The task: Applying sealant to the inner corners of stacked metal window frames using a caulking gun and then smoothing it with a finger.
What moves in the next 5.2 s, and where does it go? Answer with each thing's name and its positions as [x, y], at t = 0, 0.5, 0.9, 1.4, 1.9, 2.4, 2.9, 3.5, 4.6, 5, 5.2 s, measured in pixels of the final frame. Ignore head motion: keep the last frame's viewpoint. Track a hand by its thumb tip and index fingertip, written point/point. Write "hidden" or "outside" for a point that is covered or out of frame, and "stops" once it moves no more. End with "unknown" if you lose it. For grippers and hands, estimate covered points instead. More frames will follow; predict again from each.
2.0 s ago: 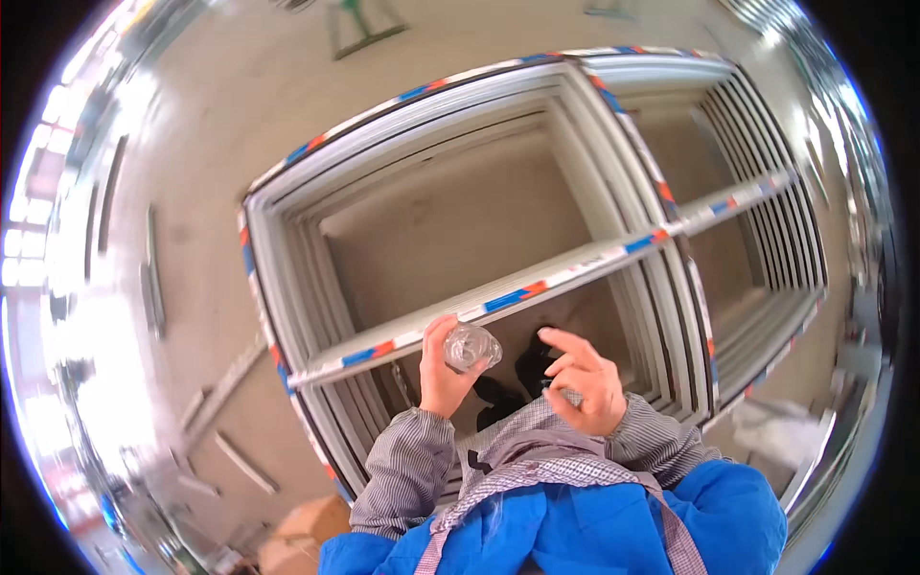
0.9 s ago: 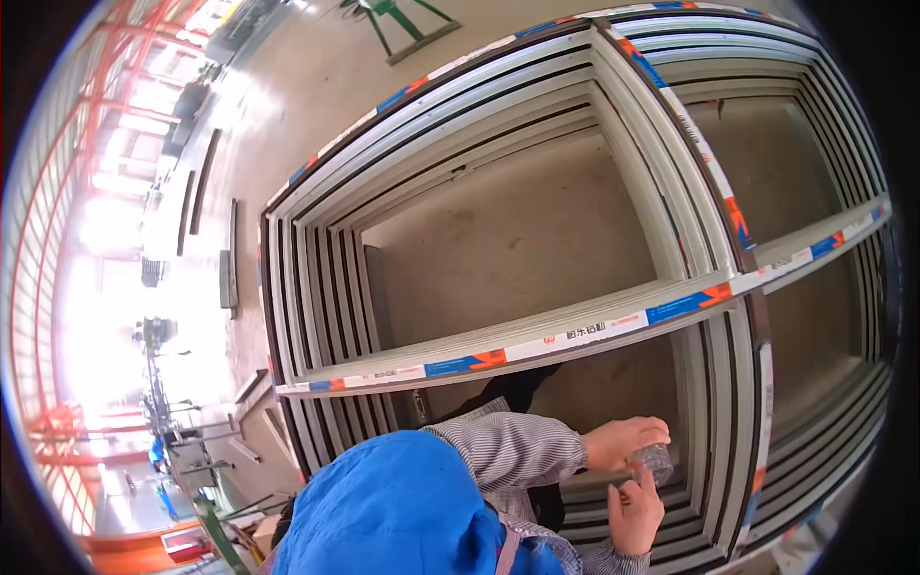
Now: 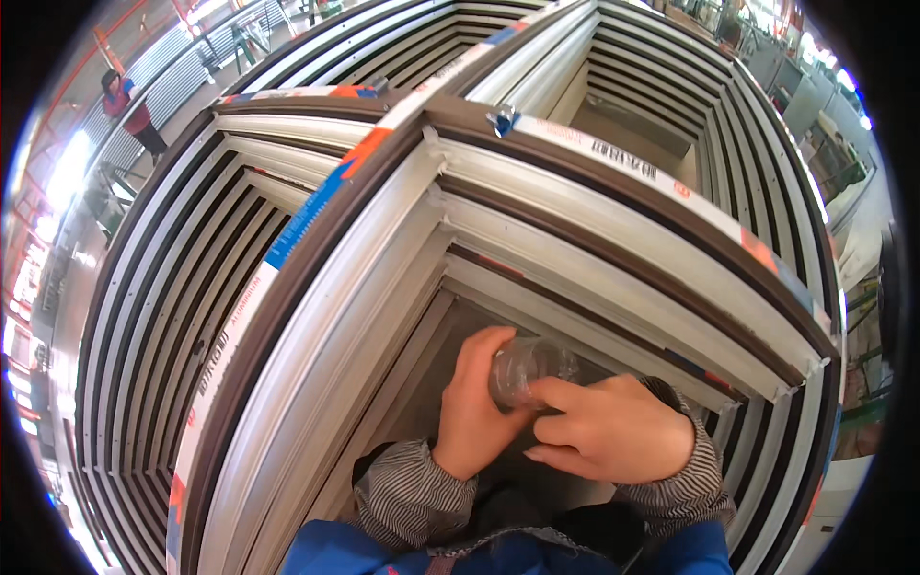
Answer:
clear plastic cup: [533, 372] [461, 376] [464, 377] [465, 384] [462, 392] [458, 396] [432, 375] [428, 389] [431, 404] [427, 407] [419, 408]
left hand: [532, 391]/[509, 331] [476, 402]/[434, 335] [480, 406]/[443, 339] [477, 411]/[442, 339] [475, 420]/[439, 345] [470, 422]/[436, 347] [452, 399]/[411, 334] [447, 416]/[404, 347] [452, 430]/[412, 356] [449, 435]/[408, 357] [450, 439]/[407, 359]
right hand: [544, 451]/[564, 439] [460, 238]/[470, 237] [465, 224]/[472, 222] [463, 231]/[469, 230] [458, 223]/[467, 222] [445, 205]/[452, 202] [475, 449]/[492, 434] [465, 293]/[482, 296] [447, 272]/[454, 269] [445, 273]/[449, 265] [441, 263]/[447, 258]

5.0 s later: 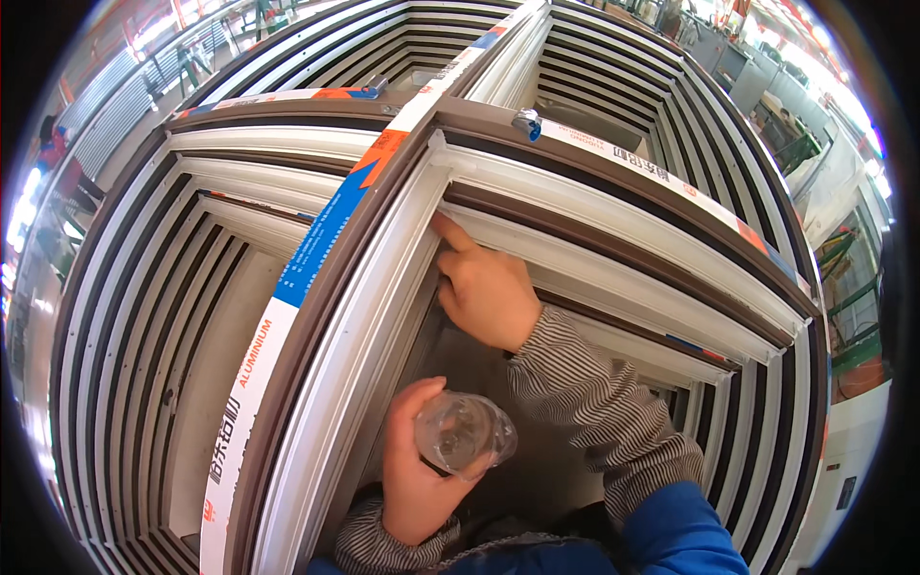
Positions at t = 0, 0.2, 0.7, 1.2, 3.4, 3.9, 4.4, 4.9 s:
clear plastic cup: [464, 434] [457, 437] [448, 415] [471, 409] [462, 436] [464, 455] [455, 467] [438, 467]
left hand: [489, 458]/[436, 384] [493, 461]/[437, 387] [480, 435]/[417, 370] [488, 426]/[449, 369] [479, 454]/[433, 399] [504, 477]/[441, 409] [501, 491]/[433, 416] [482, 491]/[422, 414]
right hand: [452, 289]/[454, 280] [448, 279]/[452, 273] [537, 377]/[557, 377] [544, 469]/[561, 450] [574, 472]/[582, 463] [567, 440]/[564, 435] [450, 329]/[453, 330] [432, 330]/[435, 328]

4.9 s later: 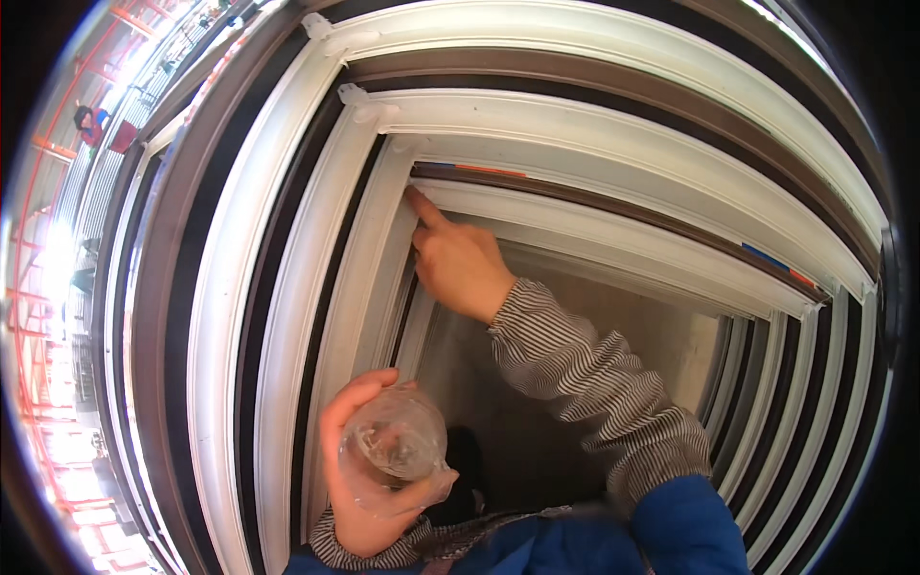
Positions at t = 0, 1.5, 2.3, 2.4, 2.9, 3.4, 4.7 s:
clear plastic cup: [392, 448] [454, 439] [383, 456] [380, 455] [364, 461] [366, 461] [381, 387]
left hand: [460, 478]/[368, 379] [483, 449]/[406, 384] [459, 477]/[346, 389] [454, 474]/[343, 388] [450, 471]/[322, 391] [452, 478]/[312, 383] [409, 420]/[372, 346]
right hand: [426, 258]/[430, 254] [529, 510]/[566, 494] [438, 282]/[444, 282] [442, 278]/[448, 278] [430, 278]/[428, 268] [411, 266]/[413, 261] [465, 438]/[495, 424]

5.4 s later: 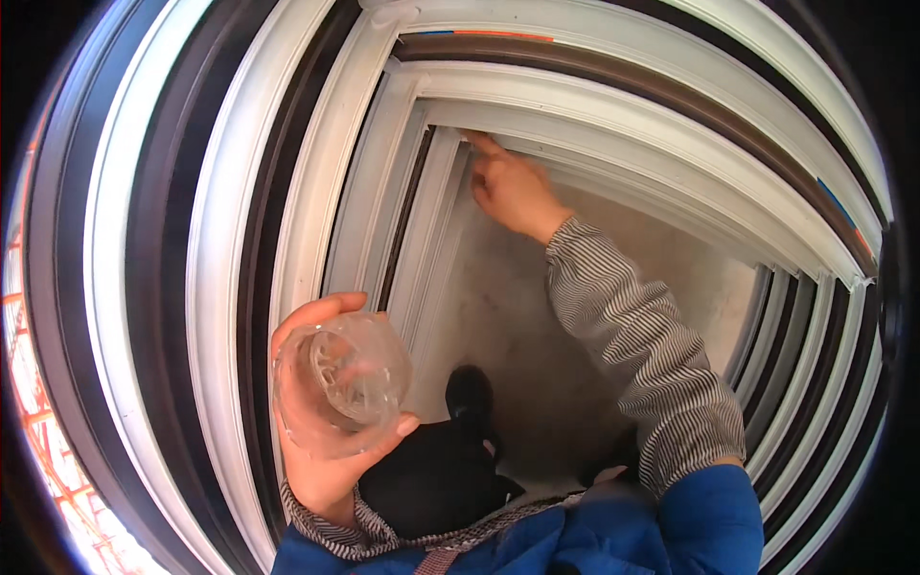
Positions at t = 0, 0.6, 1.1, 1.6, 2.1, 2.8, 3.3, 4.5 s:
clear plastic cup: [342, 382] [334, 392] [326, 397] [421, 333] [411, 343] [366, 359] [374, 346] [437, 344]
left hand: [423, 420]/[321, 294] [432, 433]/[314, 304] [423, 434]/[310, 294] [462, 376]/[379, 269] [452, 383]/[404, 284] [432, 404]/[364, 284] [439, 397]/[364, 269] [448, 370]/[422, 288]
right hand: [480, 190]/[482, 188] [471, 192]/[467, 183] [465, 186]/[460, 171] [560, 367]/[585, 352] [518, 358]/[538, 352] [482, 194]/[485, 189] [470, 195]/[471, 184] [504, 398]/[515, 386]

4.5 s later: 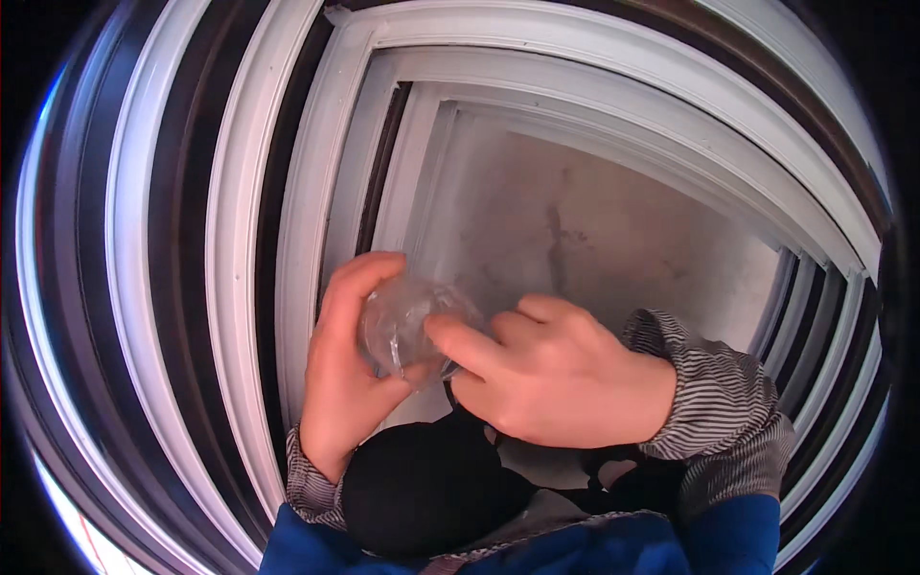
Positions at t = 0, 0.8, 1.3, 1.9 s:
clear plastic cup: [417, 329] [382, 357] [381, 363] [364, 340]
left hand: [432, 359]/[396, 263] [426, 407]/[385, 275] [421, 410]/[392, 274] [429, 426]/[377, 256]
right hand: [496, 395]/[509, 383] [484, 174]/[490, 168] [488, 168]/[485, 159] [490, 159]/[485, 153]

